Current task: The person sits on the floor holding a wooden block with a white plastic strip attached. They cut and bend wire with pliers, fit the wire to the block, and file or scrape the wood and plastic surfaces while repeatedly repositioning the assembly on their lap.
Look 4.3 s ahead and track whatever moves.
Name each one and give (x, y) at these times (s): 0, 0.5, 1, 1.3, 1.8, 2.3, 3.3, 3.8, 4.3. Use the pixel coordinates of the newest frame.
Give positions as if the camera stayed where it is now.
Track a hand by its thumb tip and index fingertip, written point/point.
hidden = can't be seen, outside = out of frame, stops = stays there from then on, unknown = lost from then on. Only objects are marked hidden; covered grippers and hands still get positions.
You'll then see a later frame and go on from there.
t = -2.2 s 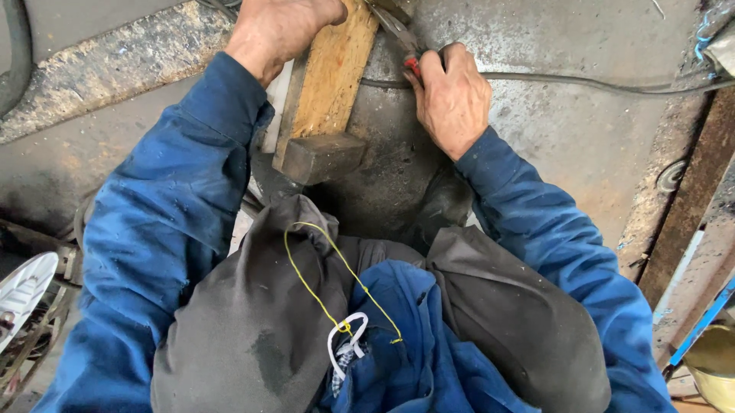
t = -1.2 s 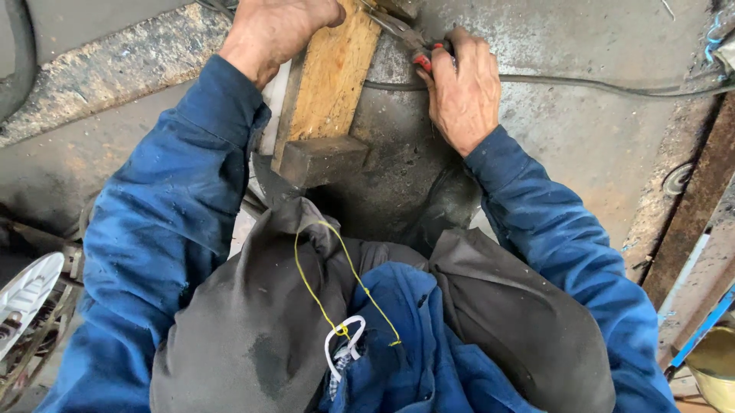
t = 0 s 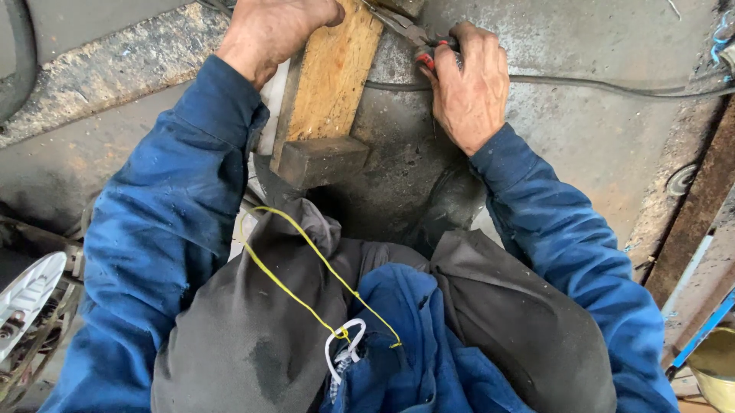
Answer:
wooden block stool with white pad: (325, 83) (326, 84) (330, 87) (330, 86) (332, 86) (345, 69) (357, 49) (370, 44) (364, 43)
red and black long-nose pliers: (421, 44) (421, 45) (421, 51) (425, 47) (436, 46) (435, 57) (407, 55) (414, 51) (401, 57)
left hand: (338, 14)/(327, 14) (339, 15)/(328, 17) (335, 20)/(326, 24) (333, 23)/(327, 25) (331, 21)/(329, 28) (349, 1)/outside outside outside outside
right hand: (429, 71)/(443, 52) (429, 70)/(443, 57) (421, 75)/(445, 66) (420, 74)/(448, 59) (434, 66)/(441, 72) (445, 69)/(431, 75) (436, 56)/(406, 77) (427, 59)/(408, 78) (410, 69)/(395, 91)

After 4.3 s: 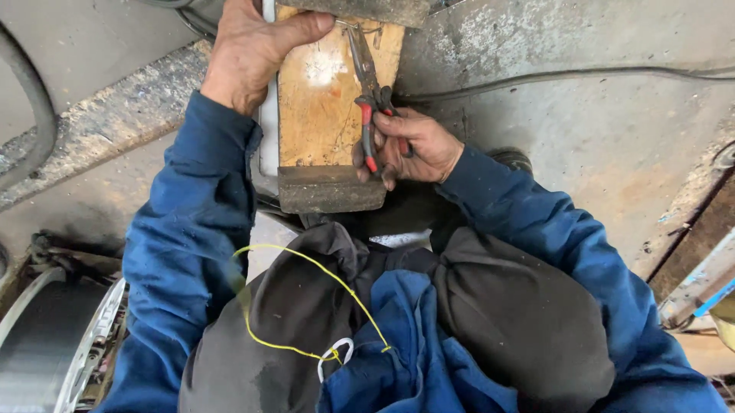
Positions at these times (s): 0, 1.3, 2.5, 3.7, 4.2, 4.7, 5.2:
wooden block stool with white pad: (331, 98) (340, 111) (326, 95) (327, 91) (330, 90) (335, 87) (342, 77)
red and black long-nose pliers: (371, 101) (379, 108) (351, 92) (344, 80) (347, 87) (375, 79) (383, 75)
left hand: (324, 25)/outside (325, 49)/outside (309, 33)/outside (316, 27)/outside (317, 24)/outside (325, 25)/outside (325, 18)/outside
right hand: (382, 113)/(370, 133) (369, 131)/(370, 121) (357, 103)/(348, 117) (332, 117)/(360, 113) (365, 98)/(352, 115) (402, 85)/(389, 111) (413, 66)/(406, 104)

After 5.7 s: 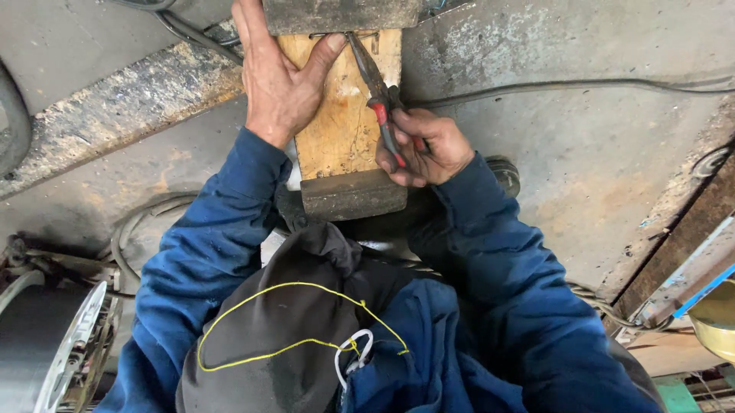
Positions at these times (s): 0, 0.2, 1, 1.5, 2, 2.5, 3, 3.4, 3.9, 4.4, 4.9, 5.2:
wooden block stool with white pad: (342, 103) (343, 106) (345, 109) (342, 110) (341, 113) (337, 111) (334, 118) (331, 118) (311, 120) (276, 114) (307, 114) (344, 92)
red and black long-nose pliers: (382, 101) (389, 101) (381, 101) (377, 99) (381, 96) (381, 90) (386, 88) (370, 99) (344, 86) (364, 86) (386, 86) (385, 92)
left hand: (330, 55)/outside (334, 60)/outside (333, 51)/outside (334, 49)/(261, 2) (329, 48)/(267, 9) (326, 49)/(273, 17) (325, 53)/(276, 24) (320, 54)/(270, 25) (293, 67)/(240, 42) (285, 96)/(223, 58) (300, 98)/(208, 50) (295, 83)/(234, 39)
right hand: (404, 109)/(406, 138) (407, 117)/(391, 134) (376, 137)/(404, 127) (382, 143)/(403, 124) (387, 139)/(403, 115) (385, 135)/(403, 112) (404, 126)/(415, 103) (378, 135)/(393, 119) (361, 124)/(366, 115) (328, 98)/(338, 100) (375, 116)/(397, 107) (393, 122)/(389, 124)

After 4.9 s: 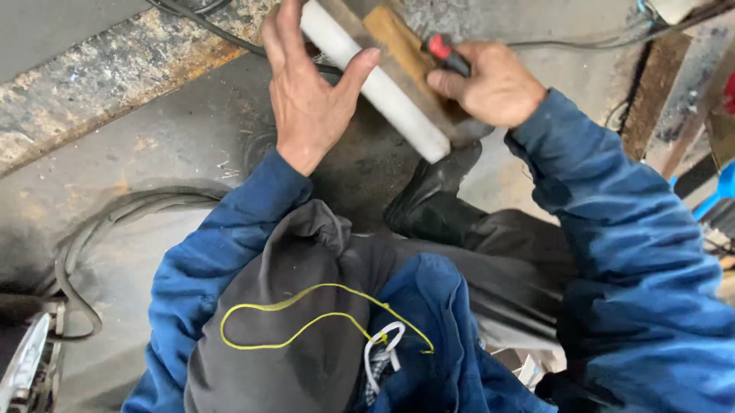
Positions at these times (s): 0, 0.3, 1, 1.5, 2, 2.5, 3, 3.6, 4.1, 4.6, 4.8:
wooden block stool with white pad: (385, 71) (399, 60) (404, 58) (409, 62) (399, 49) (392, 57) (393, 64) (400, 51) stops
red and black long-nose pliers: (442, 52) (442, 56) (455, 44) (451, 40) (427, 57) (375, 89) (404, 91) (381, 66) (386, 64) (390, 61) (394, 61)
left hand: (371, 58)/outside (348, 54)/(296, 1) (355, 33)/outside (357, 27)/outside (359, 43)/outside (347, 83)/(297, 38) (328, 60)/(279, 15) (335, 55)/(285, 11) (338, 54)/(290, 3) stops
right hand: (434, 81)/(447, 75) (455, 83)/(441, 92) (478, 67)/(450, 84) (469, 48)/(449, 66) (427, 65)/(423, 77) (352, 88)/(351, 96) (395, 103)/(394, 105) (373, 97)/(373, 86) (381, 102)/(382, 85) (376, 108)/(385, 84) (372, 102)/(386, 86)

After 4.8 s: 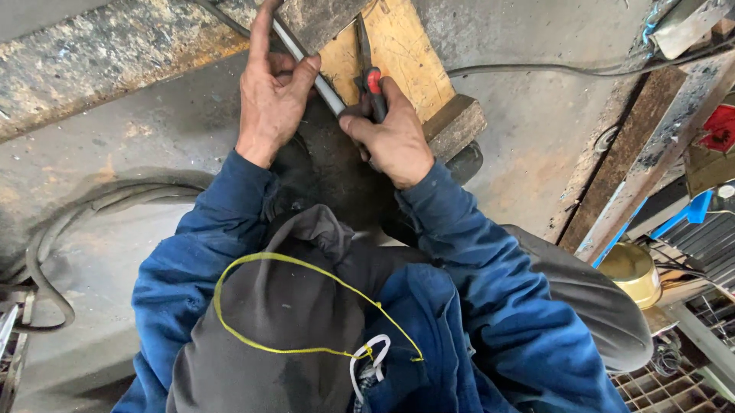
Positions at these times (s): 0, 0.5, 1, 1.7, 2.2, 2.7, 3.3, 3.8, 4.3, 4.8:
wooden block stool with white pad: (381, 67) (384, 62) (353, 45) (379, 29) (376, 28) (378, 22) outside outside (334, 71) (379, 106)
red and black long-nose pliers: (370, 80) (361, 74) (448, 47) (450, 51) hidden hidden hidden hidden (486, 13) (486, 13)
left hand: (313, 64)/(268, 2) (313, 68)/(270, 9) (333, 50)/outside (363, 41)/outside outside outside outside outside (232, 34)/outside (341, 74)/(295, 0)
right hand: (344, 120)/(359, 105) (334, 91)/(343, 89) (393, 87)/(423, 76) (439, 54)/(441, 62) outside outside outside outside (385, 166)/outside (394, 95)/(453, 66)

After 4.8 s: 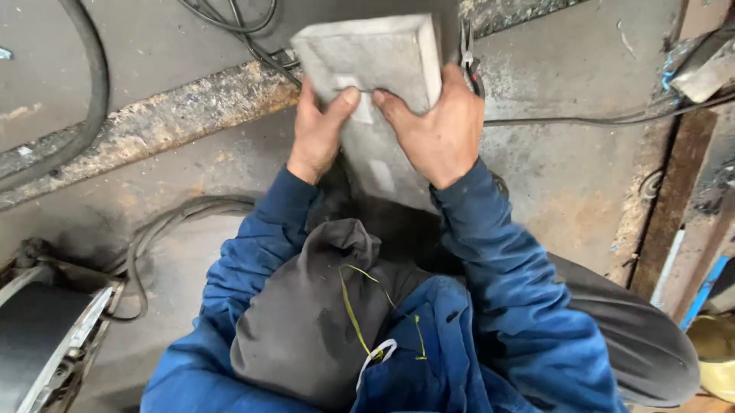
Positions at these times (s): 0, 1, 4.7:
wooden block stool with white pad: (377, 109) (345, 113) (518, 127)
left hand: (351, 90)/(324, 51) (280, 108)/(284, 85) unknown
right hand: (380, 91)/(421, 72) (359, 122)/(371, 79) (548, 101)/(545, 85)

